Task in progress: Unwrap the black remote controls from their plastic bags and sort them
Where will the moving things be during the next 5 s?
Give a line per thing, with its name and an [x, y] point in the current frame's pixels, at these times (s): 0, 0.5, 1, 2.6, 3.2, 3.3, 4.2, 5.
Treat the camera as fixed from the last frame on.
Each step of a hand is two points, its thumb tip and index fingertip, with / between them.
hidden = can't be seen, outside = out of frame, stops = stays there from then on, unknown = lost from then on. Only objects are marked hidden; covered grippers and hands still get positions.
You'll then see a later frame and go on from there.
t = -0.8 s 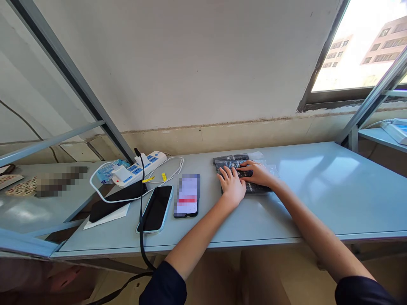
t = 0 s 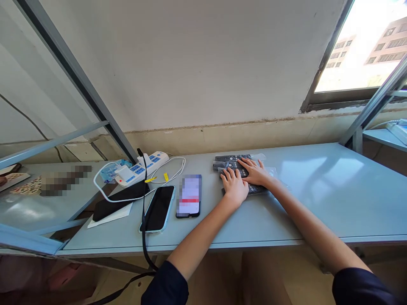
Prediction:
bunch of bagged black remotes: [235, 166] [235, 166] [237, 167] [245, 166] [268, 164] stops
slim bagged black remote: [233, 158] [233, 158] [233, 158] [243, 156] [264, 156] [264, 156] [267, 155] [267, 154]
left hand: [241, 181]/[235, 170] [242, 181]/[233, 170] [235, 173]/[225, 164] [251, 180]/[247, 170] [257, 183]/[257, 182] stops
right hand: [237, 177]/[234, 161] [237, 177]/[236, 162] [235, 177]/[238, 162] [248, 179]/[251, 161] [271, 175]/[279, 164] unknown

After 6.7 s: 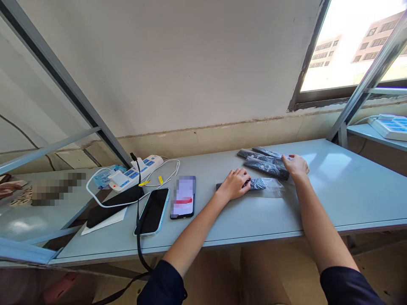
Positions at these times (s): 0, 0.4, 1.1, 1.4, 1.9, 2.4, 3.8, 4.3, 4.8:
black remote control: [242, 185] [242, 185] [242, 185] [242, 185] [242, 185] [242, 185] [242, 185] [241, 185] [233, 180]
clear plastic bag: [254, 185] [254, 185] [254, 185] [254, 185] [254, 185] [254, 185] [254, 185] [253, 185] [242, 177]
bunch of bagged black remotes: [265, 164] [265, 164] [265, 164] [265, 164] [265, 164] [265, 164] [265, 164] [267, 163] [293, 168]
left hand: [249, 183]/[249, 182] [249, 183]/[249, 182] [250, 183]/[249, 183] [250, 183]/[249, 183] [249, 183]/[249, 182] [249, 183]/[248, 182] [249, 183]/[248, 183] [253, 187]/[250, 183] [246, 184]/[238, 177]
right hand: [281, 158]/[284, 158] [281, 161]/[280, 158] [274, 160]/[280, 160] [269, 160]/[275, 165] unknown

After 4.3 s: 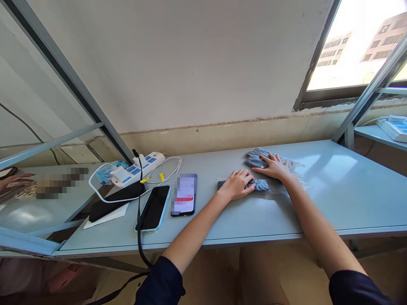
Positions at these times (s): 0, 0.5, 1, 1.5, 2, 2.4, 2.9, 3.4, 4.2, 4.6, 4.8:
black remote control: [243, 185] [235, 180] [227, 174] [227, 175] [225, 178] [225, 177] [226, 179] stops
clear plastic bag: [255, 186] [244, 177] [235, 169] [236, 171] [235, 174] stops
bunch of bagged black remotes: [270, 164] [297, 169] [300, 172] stops
left hand: [255, 187]/[252, 183] [248, 184]/[240, 177] [236, 175]/[232, 167] [238, 177]/[233, 169] [239, 179]/[233, 173] [241, 179]/[233, 172] [243, 183]/[236, 175] stops
right hand: [251, 170]/[257, 157] [270, 163]/[279, 157] [256, 155]/[252, 162] [251, 164]/[249, 165] [255, 162]/[244, 170] [250, 167]/[242, 170] [247, 174]/[246, 174] [242, 174]/[245, 174] stops

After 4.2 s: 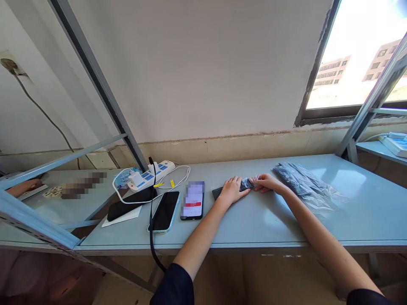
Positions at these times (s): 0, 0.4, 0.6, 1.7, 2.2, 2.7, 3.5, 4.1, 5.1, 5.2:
black remote control: [232, 188] [233, 189] [233, 189] [232, 189] [232, 189] [234, 186] [242, 178] [246, 177] [282, 168] [283, 165]
clear plastic bag: [241, 186] [242, 186] [241, 185] [241, 186] [241, 186] [242, 185] [245, 177] [248, 176] [243, 184] [244, 185]
left hand: [248, 191]/[242, 184] [249, 191]/[242, 184] [248, 190]/[243, 185] [248, 192]/[243, 185] [249, 192]/[243, 185] [247, 189]/[242, 181] [242, 183]/[239, 175] [243, 185]/[239, 177] [237, 180]/[238, 188] [238, 181]/[238, 189]
right hand: [246, 181]/[250, 185] [246, 182]/[251, 185] [246, 181]/[251, 185] [245, 183]/[249, 186] [245, 182]/[250, 186] [247, 180]/[251, 184] [258, 171]/[256, 172] [259, 167]/[259, 170] [303, 159]/[297, 159] [304, 158]/[297, 158]

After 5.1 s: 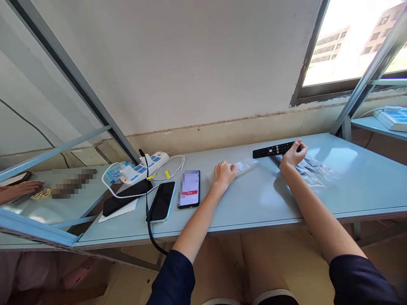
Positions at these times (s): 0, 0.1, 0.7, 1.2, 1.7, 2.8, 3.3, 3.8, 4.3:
black remote control: [277, 150] [278, 147] [237, 155] [231, 159] stops
clear plastic bag: [238, 169] [239, 170] [245, 175] [246, 175] [246, 176] [245, 145] [258, 159] stops
left hand: [233, 166]/[233, 173] [233, 167]/[234, 174] [242, 176]/[242, 179] [242, 176]/[241, 179] [241, 176]/[241, 178] [231, 162]/[234, 154] [233, 169]/[234, 165] [210, 166]/[208, 161] [170, 204]/[161, 194]
right hand: [298, 139]/[292, 140] [299, 138]/[292, 139] [250, 152]/[251, 149] [245, 161]/[243, 155] [246, 161]/[243, 152] [256, 148]/[253, 149] [261, 158]/[256, 156] [261, 152]/[255, 153] [260, 152]/[253, 153]

